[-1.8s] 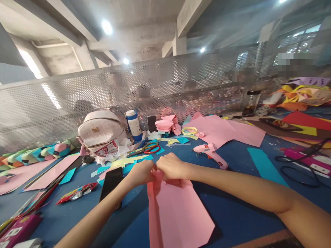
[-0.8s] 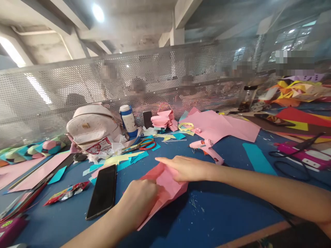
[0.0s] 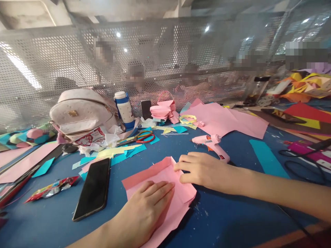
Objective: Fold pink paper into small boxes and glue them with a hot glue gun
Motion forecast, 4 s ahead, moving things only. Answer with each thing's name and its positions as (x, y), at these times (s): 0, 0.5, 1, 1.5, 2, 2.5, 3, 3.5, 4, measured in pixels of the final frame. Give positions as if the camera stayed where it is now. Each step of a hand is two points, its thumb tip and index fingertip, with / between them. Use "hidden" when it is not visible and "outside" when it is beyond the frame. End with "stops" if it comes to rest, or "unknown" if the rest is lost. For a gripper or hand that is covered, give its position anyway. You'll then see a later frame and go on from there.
pink folded paper box: (160, 200) (162, 196) (163, 195) (165, 193) (165, 191) (164, 191) (164, 192) (165, 190) (166, 188)
left hand: (162, 207)/(177, 192) (169, 216)/(184, 193) (171, 212)/(184, 187) (170, 203)/(182, 179) (170, 203)/(180, 186) (169, 203)/(181, 182) (175, 201)/(185, 185) (179, 205)/(188, 188) (180, 204)/(193, 193)
right hand: (184, 177)/(187, 181) (189, 176)/(188, 183) (190, 174)/(192, 183) (191, 174)/(194, 185) (192, 177)/(194, 185) (192, 176)/(193, 186) (189, 173)/(188, 172) (192, 186)/(187, 185) (193, 177)/(196, 186)

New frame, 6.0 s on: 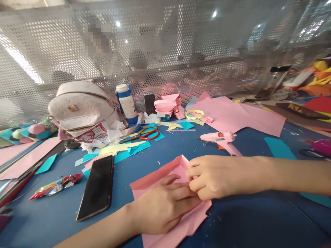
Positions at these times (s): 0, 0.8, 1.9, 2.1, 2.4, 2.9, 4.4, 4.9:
pink folded paper box: (168, 200) (168, 197) (172, 203) (172, 204) (167, 168) (162, 168) (167, 173) (166, 159)
left hand: (188, 216)/(207, 202) (185, 210)/(199, 189) (183, 202)/(191, 186) (181, 197)/(190, 187) (170, 186)/(173, 182) (163, 204)/(161, 199) (153, 195)/(154, 197) (159, 180)/(161, 162)

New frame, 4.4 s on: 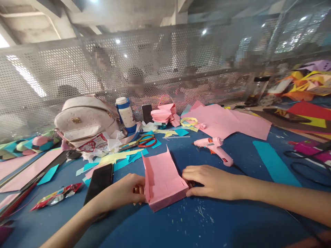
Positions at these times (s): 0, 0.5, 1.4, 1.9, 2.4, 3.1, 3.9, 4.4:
pink folded paper box: (162, 178) (161, 164) (153, 193) (144, 184) (166, 216) (169, 224) (193, 225) (197, 217)
left hand: (150, 199)/(151, 201) (154, 183)/(157, 167) unknown
right hand: (185, 195)/(193, 190) (183, 178)/(184, 174) (172, 174)/(177, 166) (176, 209)/(161, 203) (177, 184)/(178, 189) (165, 184)/(165, 182) (168, 182)/(165, 184) (163, 181)/(162, 168)

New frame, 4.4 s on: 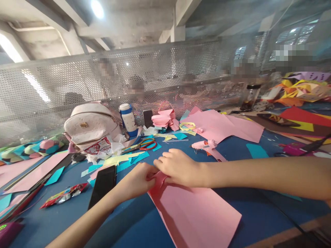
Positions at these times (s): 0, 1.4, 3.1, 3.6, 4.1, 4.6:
pink folded paper box: (192, 210) (170, 215) (175, 224) (175, 224) (182, 219) (186, 217)
left hand: (152, 181)/(148, 181) (152, 191)/(153, 187) unknown
right hand: (162, 180)/(162, 167) (167, 184)/(166, 178) (172, 184)/(167, 182) (170, 179)/(167, 179) (182, 194)/(185, 203) (177, 190)/(176, 194)

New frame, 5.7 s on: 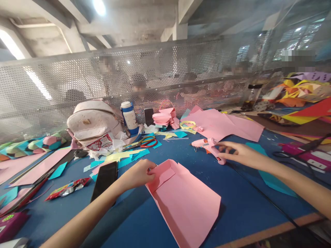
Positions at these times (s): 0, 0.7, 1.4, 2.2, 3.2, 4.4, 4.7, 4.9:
pink hot glue gun: (208, 147) (212, 167) (183, 198) (171, 172) (165, 176) (178, 171) stops
left hand: (149, 176)/(147, 174) (151, 176)/(148, 175) (151, 176)/(148, 176) (150, 176)/(147, 175) (152, 177)/(147, 177) (148, 179)/(149, 182) (148, 179)/(146, 179) (148, 179)/(148, 181)
right hand: (218, 153)/(214, 148) (213, 174)/(221, 177) (194, 194)/(194, 191) (174, 181)/(183, 177) (170, 186)/(180, 177) (182, 176)/(195, 172) (184, 173)/(197, 171) (183, 173)/(198, 172)

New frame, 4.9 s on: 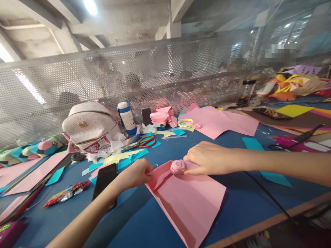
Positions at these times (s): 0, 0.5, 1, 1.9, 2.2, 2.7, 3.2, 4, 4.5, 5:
pink folded paper box: (187, 201) (184, 193) (173, 207) (173, 209) (176, 209) (175, 211) (178, 211) (180, 211) (175, 209) (179, 211)
pink hot glue gun: (179, 167) (186, 154) (204, 131) (204, 141) stops
left hand: (148, 179)/(148, 181) (148, 178)/(145, 179) (146, 174)/(151, 178) (151, 174)/(156, 176) (151, 174)/(153, 179) (152, 175)/(155, 182) (174, 205)/(165, 188) (170, 199)/(166, 200) (150, 173)/(152, 173) (144, 176)/(148, 181)
right hand: (183, 171)/(197, 169) (188, 161)/(196, 164) (202, 136)/(203, 141) unknown

